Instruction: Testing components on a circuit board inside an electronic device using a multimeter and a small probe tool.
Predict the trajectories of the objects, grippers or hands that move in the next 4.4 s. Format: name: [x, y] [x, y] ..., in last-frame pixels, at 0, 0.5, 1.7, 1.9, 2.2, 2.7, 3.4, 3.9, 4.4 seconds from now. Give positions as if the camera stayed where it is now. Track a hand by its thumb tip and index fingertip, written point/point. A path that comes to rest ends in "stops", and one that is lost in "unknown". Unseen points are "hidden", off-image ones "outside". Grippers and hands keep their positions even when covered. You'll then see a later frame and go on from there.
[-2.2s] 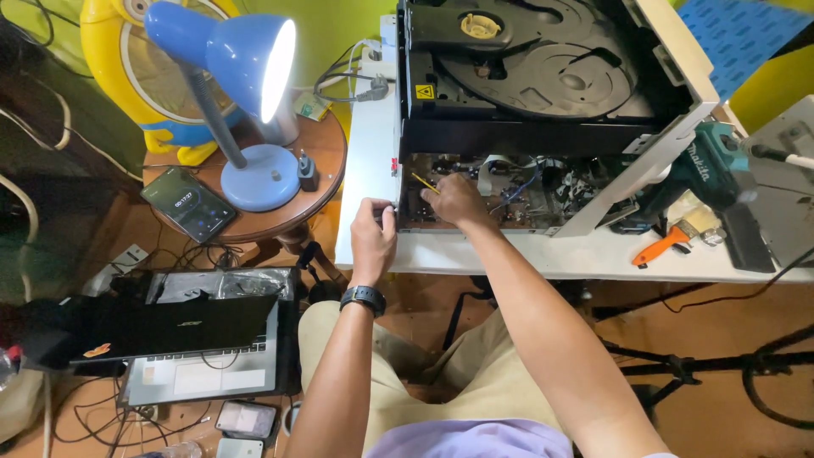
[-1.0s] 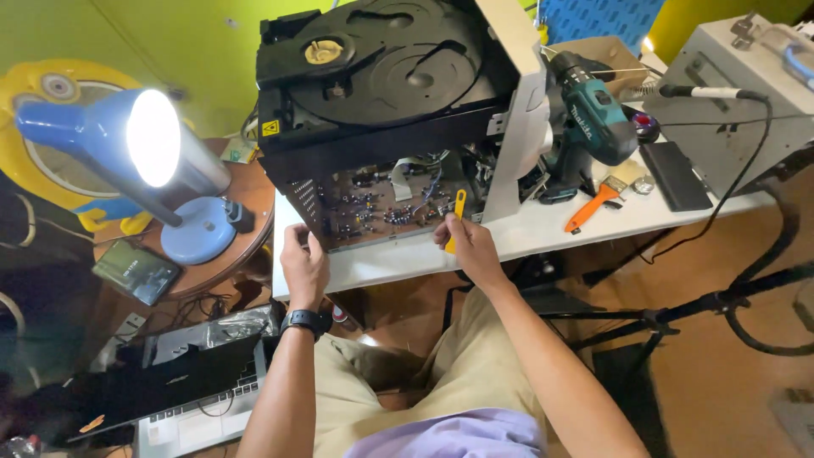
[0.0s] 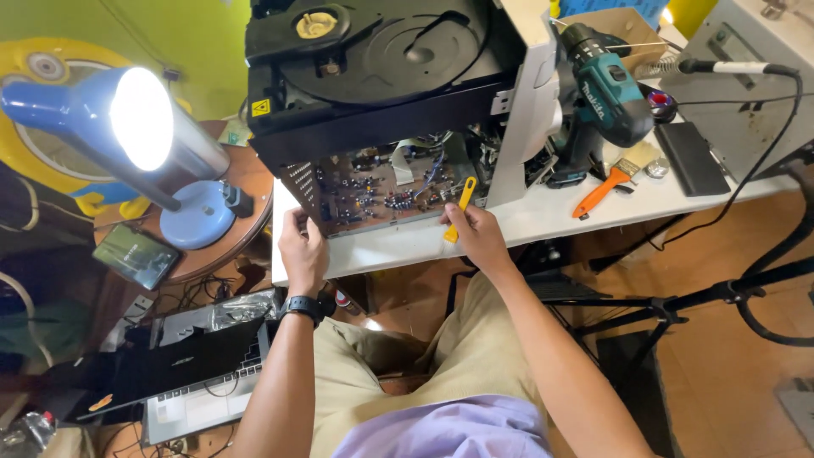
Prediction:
small yellow-handled brush: [459, 210] [377, 161] [407, 198] [406, 198] [387, 179] [389, 173] [407, 185] [406, 180] [406, 195]
left hand: [312, 219]/[313, 211] [309, 222]/[310, 213] [309, 224]/[312, 214] [309, 225]/[312, 216] [311, 224]/[311, 214] [323, 243]/[303, 235] [420, 212]/[389, 161] [415, 215]/[410, 188] [409, 218]/[398, 184]
right hand: [449, 206]/[443, 225] [396, 172]/[391, 161] [428, 206]/[415, 191] [429, 206]/[416, 192] [394, 184]/[395, 173] [405, 183]/[392, 167] [418, 194]/[406, 176] [414, 190]/[397, 163] [417, 202]/[403, 178]

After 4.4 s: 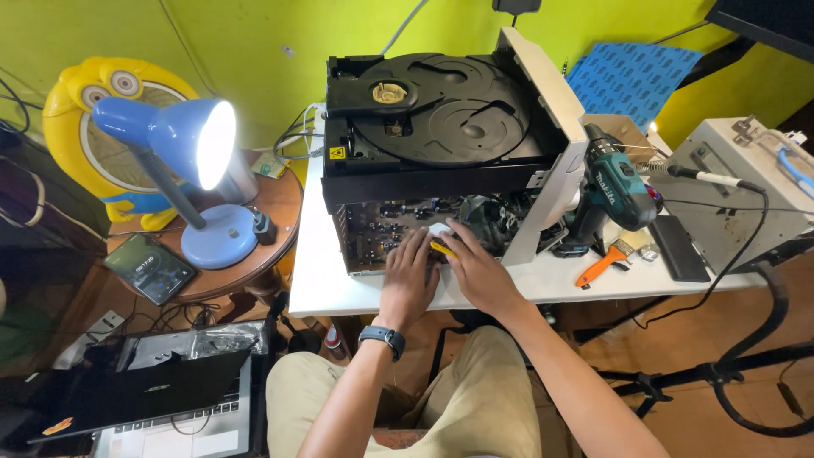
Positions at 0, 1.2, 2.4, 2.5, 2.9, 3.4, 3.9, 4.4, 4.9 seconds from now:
small yellow-handled brush: [441, 248] [344, 282] [369, 286] [397, 280] [440, 290] [518, 294] [435, 301] [447, 297] [451, 292]
black plug-in power adapter: hidden hidden [352, 289] [381, 283] [423, 284] [429, 286] [426, 281] [432, 286] [433, 283]
left hand: [437, 268]/[431, 236] [303, 282]/[295, 254] [360, 304]/[350, 278] [381, 300]/[370, 274] [377, 281]/[355, 268] [356, 261]/[357, 244] [361, 257]/[330, 231] [347, 254]/[351, 263] [344, 253]/[349, 265]
right hand: [452, 256]/[439, 231] [348, 265]/[351, 247] [351, 299]/[360, 278] [382, 296]/[394, 273] [429, 299]/[435, 280] [498, 271]/[520, 261] [427, 307]/[434, 273] [441, 302]/[441, 275] [446, 297]/[456, 289]

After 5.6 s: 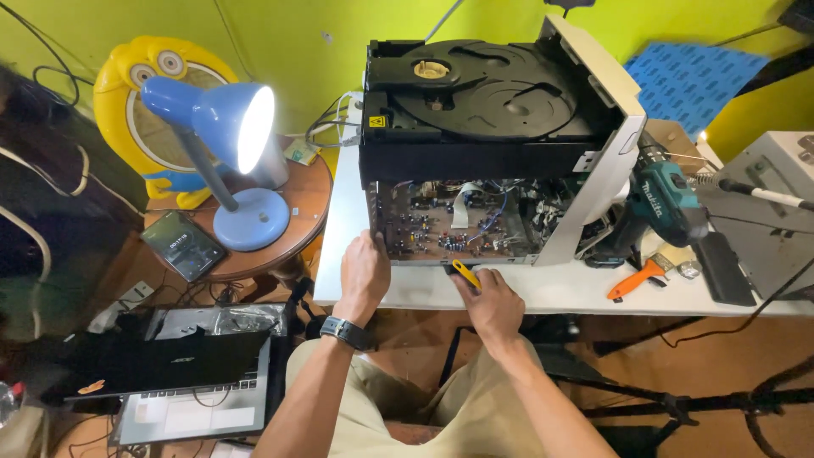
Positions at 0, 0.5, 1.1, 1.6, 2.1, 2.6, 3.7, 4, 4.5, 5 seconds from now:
small yellow-handled brush: [467, 274] [496, 278] [493, 277] [493, 280] [493, 280] [493, 280] [482, 281] [490, 273] [480, 277] [485, 271]
left hand: [378, 235]/[380, 249] [403, 253]/[373, 223] [393, 268]/[371, 225] [399, 265]/[372, 223] [398, 264]/[370, 225] [396, 263]/[370, 225] [395, 266]/[369, 231] [394, 263]/[369, 223] [394, 273]/[380, 234] [390, 263]/[379, 226]
right hand: [451, 279]/[477, 281] [490, 280]/[482, 288] [477, 272]/[480, 265] [487, 274]/[479, 278] [490, 273]/[478, 276] [490, 273]/[478, 277] [482, 274]/[470, 278] [487, 266]/[475, 269] [481, 270]/[476, 279] [487, 265]/[477, 268]

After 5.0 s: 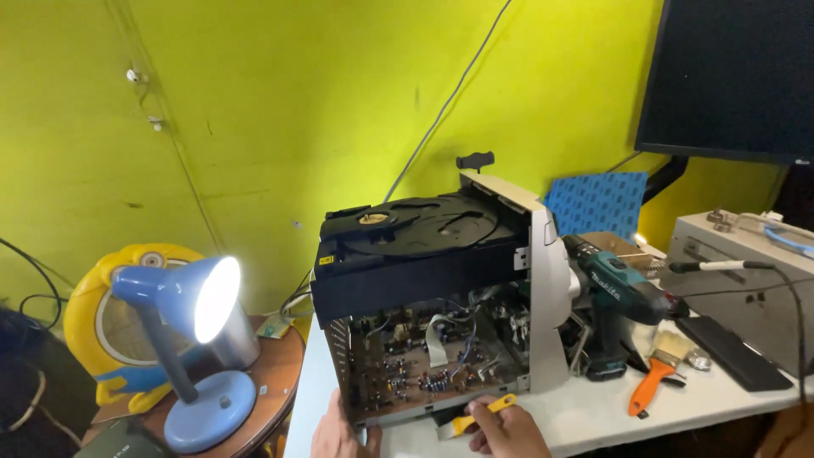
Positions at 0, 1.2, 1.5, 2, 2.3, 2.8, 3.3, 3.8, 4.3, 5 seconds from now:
small yellow-handled brush: [480, 415] [432, 326] [424, 343] [418, 343] [421, 339] [424, 335] [419, 332] [398, 327] [382, 333] [370, 335]
left hand: [369, 429]/[350, 382] [413, 379]/[406, 374] [415, 394]/[415, 377] [413, 372]/[402, 362] [408, 355]/[403, 343] [415, 363]/[410, 356] [407, 363]/[400, 352] [430, 399]/[413, 368] [426, 424]/[419, 381] [425, 425]/[418, 384]
right hand: [478, 406]/[470, 415] [422, 326]/[432, 326] [418, 342]/[418, 343] [410, 345]/[412, 338] [410, 342]/[414, 341] [416, 328]/[430, 346] [411, 328]/[423, 330] [390, 324]/[409, 329] [374, 336]/[381, 333] [363, 334]/[375, 333]

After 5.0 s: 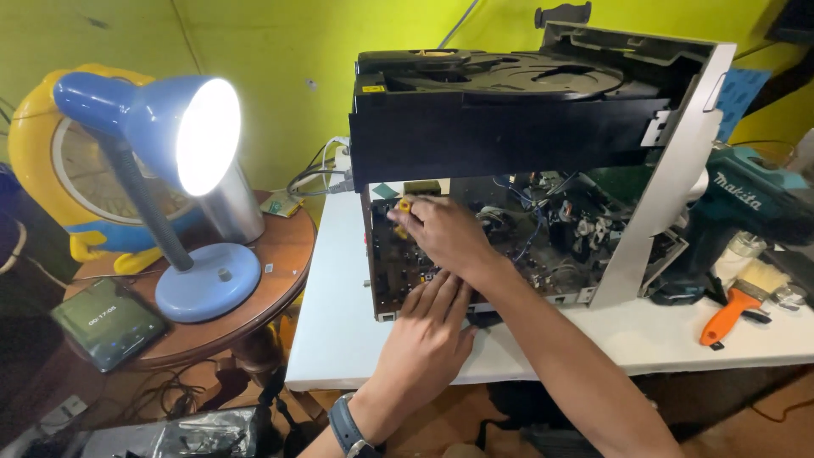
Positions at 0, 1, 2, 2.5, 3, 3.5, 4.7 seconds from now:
small yellow-handled brush: [402, 219] [411, 216] [451, 218] [444, 203] [479, 220] [531, 235] [510, 243]
white flat ribbon cable: hidden hidden [473, 260] [473, 260] [473, 260] [473, 260] [491, 238]
left hand: [467, 329]/[463, 282] [467, 330]/[462, 276] [468, 332]/[463, 280] [468, 333]/[462, 280] [475, 330]/[463, 281] [475, 257]/[467, 243] [478, 258]/[476, 257]
right hand: [394, 215]/[407, 218] [400, 210]/[422, 225] [442, 218]/[463, 216] [446, 216]/[451, 202] [476, 210]/[484, 201] [530, 225]/[531, 228] [488, 261]/[492, 250]

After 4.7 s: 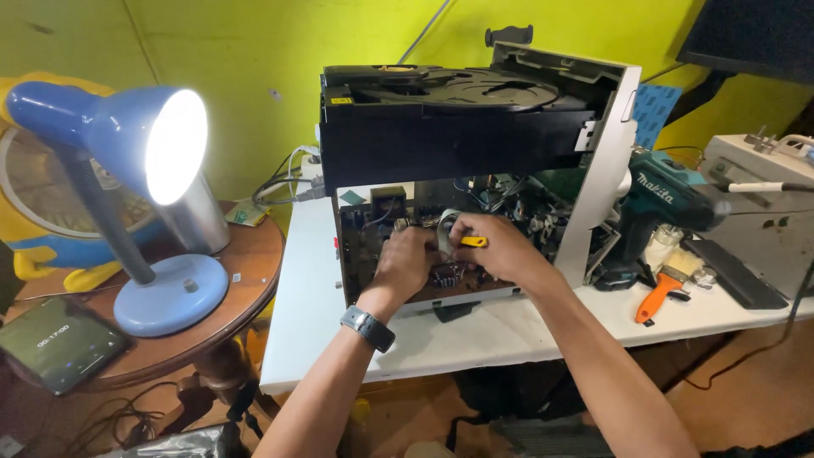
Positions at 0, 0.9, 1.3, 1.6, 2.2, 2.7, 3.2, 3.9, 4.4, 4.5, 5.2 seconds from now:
small yellow-handled brush: [468, 240] [470, 231] [471, 231] [465, 235] [476, 224] [474, 224] [473, 229] [474, 230] [472, 234] [472, 232] [455, 215]
white flat ribbon cable: [445, 230] [443, 214] [443, 216] [439, 211] [446, 227] [442, 215] [442, 221] [435, 201] [443, 187] [446, 195] [432, 217]
left hand: [440, 256]/[438, 255] [440, 243]/[431, 237] [440, 232]/[436, 231] [427, 223]/[423, 206] [435, 221]/[438, 218] [427, 216]/[439, 206] [429, 222]/[439, 200] [418, 213]/[434, 200] [437, 206]/[437, 197] [433, 216]/[434, 213] [424, 253]/[424, 241]
right hand: [449, 258]/[452, 248] [454, 244]/[458, 235] [458, 241]/[458, 234] [462, 243]/[454, 226] [455, 227]/[455, 220] [457, 229]/[451, 221] [457, 238]/[453, 223] [457, 230]/[453, 219] [459, 227]/[449, 220] [458, 227]/[449, 219] [446, 219]/[465, 239]

